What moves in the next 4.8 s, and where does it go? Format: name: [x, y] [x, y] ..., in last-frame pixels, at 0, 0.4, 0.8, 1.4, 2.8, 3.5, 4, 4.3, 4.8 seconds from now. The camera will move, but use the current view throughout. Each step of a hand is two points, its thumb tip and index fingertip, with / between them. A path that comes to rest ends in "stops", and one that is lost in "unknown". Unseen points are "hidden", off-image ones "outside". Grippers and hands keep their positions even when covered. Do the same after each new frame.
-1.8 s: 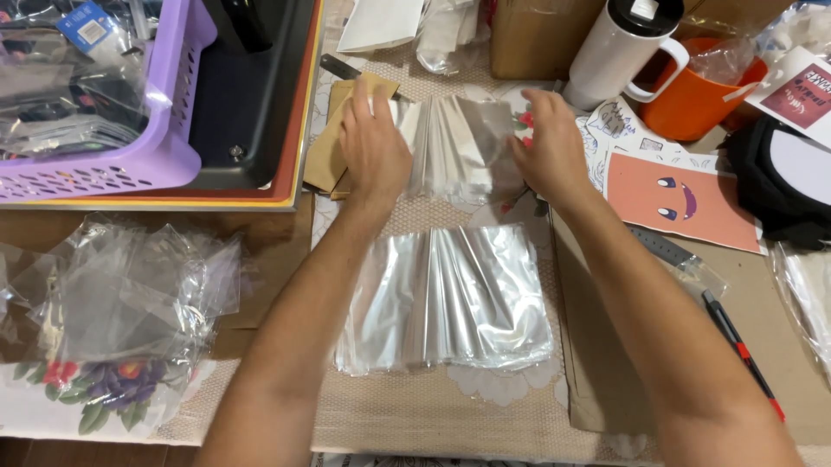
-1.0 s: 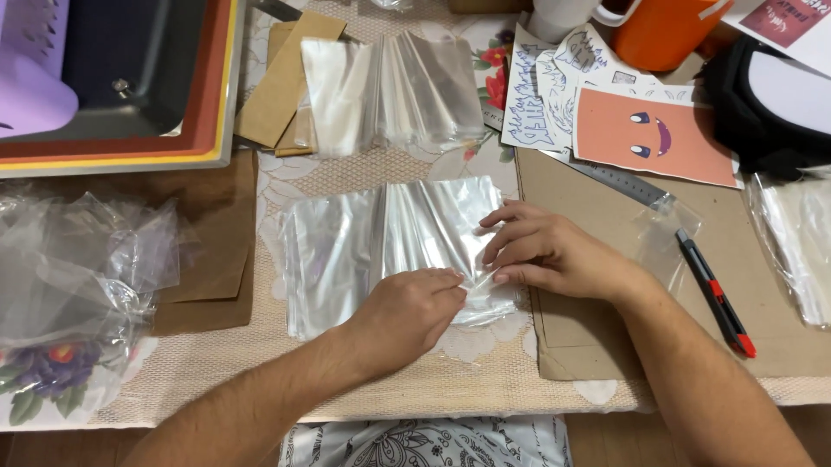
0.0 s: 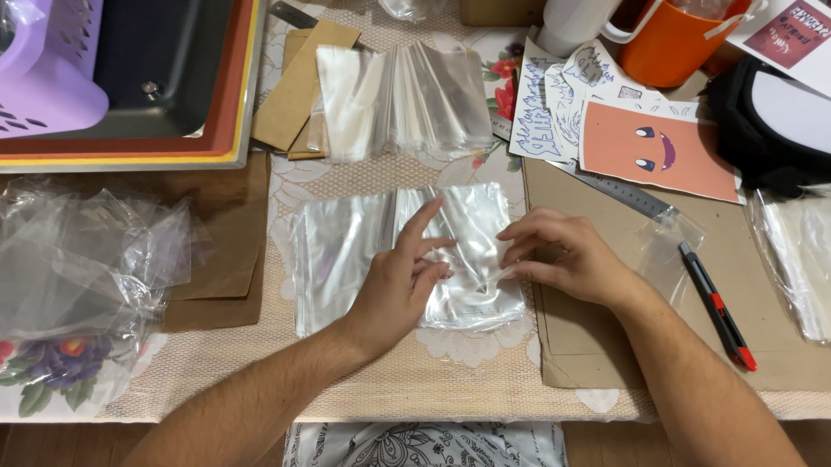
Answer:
left hand: [443, 264]/[441, 214] [463, 293]/[474, 278] [465, 288]/[460, 281] [475, 293]/[475, 274] [479, 296]/[478, 269] [449, 268]/[463, 224] [474, 306]/[473, 287] [465, 293]/[472, 286] [451, 287]/[479, 270]
right hand: [505, 275]/[497, 242] [502, 262]/[504, 253] [492, 274]/[496, 252] [494, 261]/[493, 258] [494, 255]/[492, 236] [503, 316]/[495, 285] [489, 279]/[487, 278] [484, 272]/[482, 266] [493, 296]/[491, 285]

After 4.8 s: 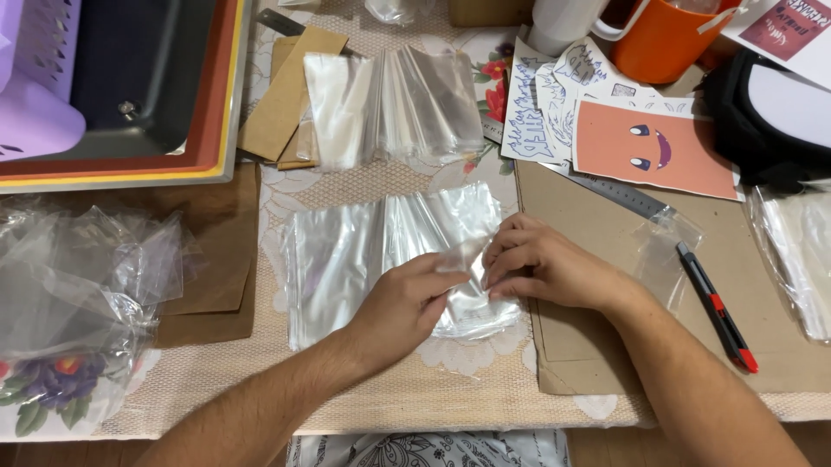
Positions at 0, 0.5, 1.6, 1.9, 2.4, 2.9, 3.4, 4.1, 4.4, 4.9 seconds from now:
left hand: [444, 292]/[472, 273] [451, 292]/[459, 292] [444, 292]/[458, 293] [453, 293]/[456, 290] [436, 287]/[475, 270] [453, 299]/[457, 299] [435, 279]/[465, 231] [460, 310]/[465, 286] [435, 281]/[435, 267] [468, 303]/[463, 281]
right hand: [486, 300]/[485, 289] [483, 268]/[484, 253] [479, 267]/[479, 269] [489, 264]/[490, 255] [487, 299]/[488, 291] [485, 274]/[486, 265] [490, 301]/[489, 291] [480, 273]/[482, 270] [501, 307]/[496, 279] [483, 285]/[480, 281]

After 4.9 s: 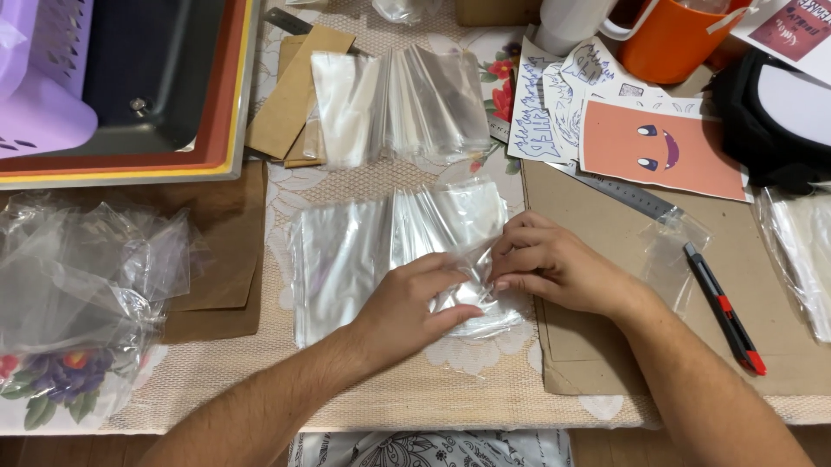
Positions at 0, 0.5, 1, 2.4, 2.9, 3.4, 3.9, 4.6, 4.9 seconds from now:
bunch of clear plastic bags: [401, 261] [402, 260] [413, 233] [422, 106] [402, 102] stops
bunch of clear plastic bags: hidden hidden hidden [422, 272] [405, 263] stops
left hand: [473, 303]/[468, 281] [459, 293]/[462, 287] [432, 229]/[394, 151] [338, 90]/[332, 44] [486, 330]/[482, 267] [453, 328]/[475, 311] [442, 278]/[449, 271] [466, 304]/[470, 297] [457, 296]/[462, 295]
right hand: [488, 285]/[485, 281] [522, 203]/[490, 245] [472, 201]/[455, 200] [485, 86]/[501, 59] [504, 313]/[482, 270] [520, 289]/[511, 266] [515, 341]/[493, 293] [505, 283]/[501, 278] [502, 284]/[517, 253]

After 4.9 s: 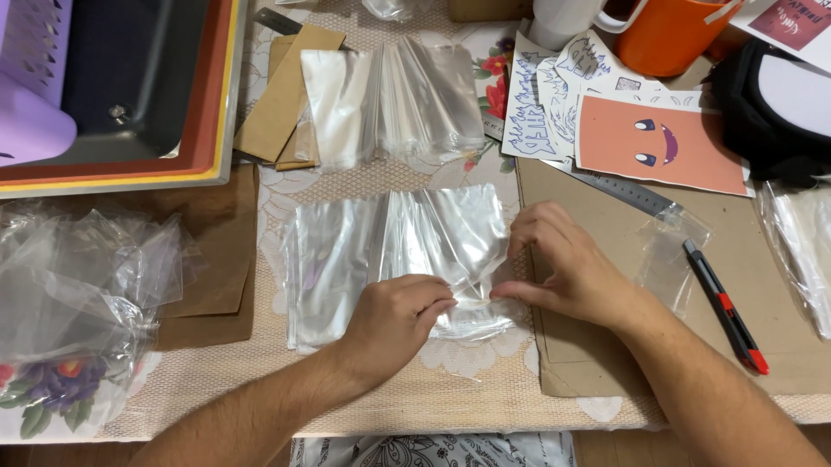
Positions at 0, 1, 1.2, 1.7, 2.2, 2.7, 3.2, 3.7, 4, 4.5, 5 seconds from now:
left hand: [450, 299]/[455, 298] [464, 313]/[463, 288] [448, 299]/[455, 294] [436, 289]/[464, 275] [445, 293]/[447, 289] [433, 284]/[450, 260] [449, 296]/[452, 293] [432, 282]/[436, 297] [462, 309]/[456, 288] [445, 283]/[437, 290] [460, 307]/[455, 289]
right hand: [495, 286]/[510, 255] [489, 284]/[485, 283] [488, 282]/[491, 274] [498, 302]/[492, 295] [500, 289]/[508, 277] [492, 290]/[488, 287] [495, 270]/[489, 264] [499, 295]/[493, 291] [504, 269]/[505, 266] [504, 313]/[493, 294] [495, 272]/[492, 268]

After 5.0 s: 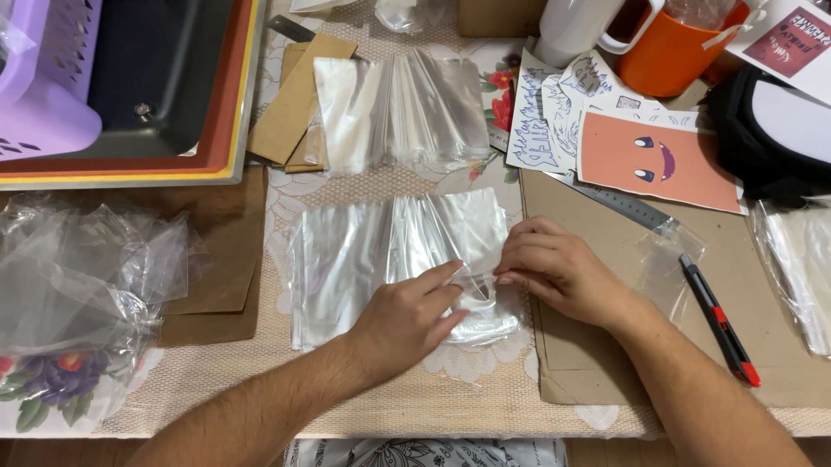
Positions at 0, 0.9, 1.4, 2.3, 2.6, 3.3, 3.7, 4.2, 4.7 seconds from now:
left hand: [464, 311]/[459, 294] [458, 307]/[459, 297] [464, 314]/[457, 296] [443, 285]/[450, 281] [448, 299]/[455, 299] [450, 287]/[451, 289] [445, 291]/[452, 293] [452, 289]/[452, 288] [465, 307]/[457, 305]
right hand: [499, 278]/[496, 274] [493, 302]/[495, 293] [496, 283]/[491, 279] [503, 307]/[497, 302] [500, 282]/[497, 280] [507, 308]/[513, 283] [499, 281]/[503, 275] [520, 253]/[521, 256] [469, 242]/[467, 247]

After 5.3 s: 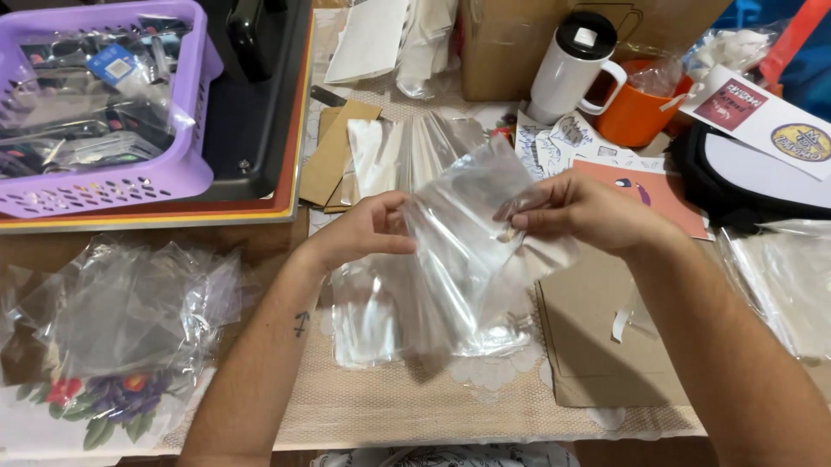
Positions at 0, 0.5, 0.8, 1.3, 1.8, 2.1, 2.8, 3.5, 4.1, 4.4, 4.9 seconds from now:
bunch of clear plastic bags: [465, 246] [438, 151] [426, 158] stops
bunch of clear plastic bags: [422, 324] [422, 324] [422, 324] [422, 324] [449, 285] [460, 280] [453, 279] [452, 278] [442, 282] [449, 278] [446, 276]
left hand: [425, 249]/[430, 215] [370, 146]/[359, 127] [355, 140]/[351, 119] [474, 318]/[471, 264] [464, 361]/[488, 333] [476, 332]/[470, 330] [451, 298]/[458, 260] [446, 296]/[477, 271] [482, 334]/[473, 315] [473, 315]/[475, 312] [465, 306]/[463, 308]
right hand: [515, 224]/[503, 217] [505, 140]/[499, 136] [475, 159]/[477, 150] [487, 222]/[483, 199] [516, 297]/[518, 296] [535, 323]/[558, 313] [505, 290]/[494, 289] [518, 351]/[493, 314] [499, 308]/[497, 306] [502, 294]/[496, 293] [505, 308]/[510, 275]

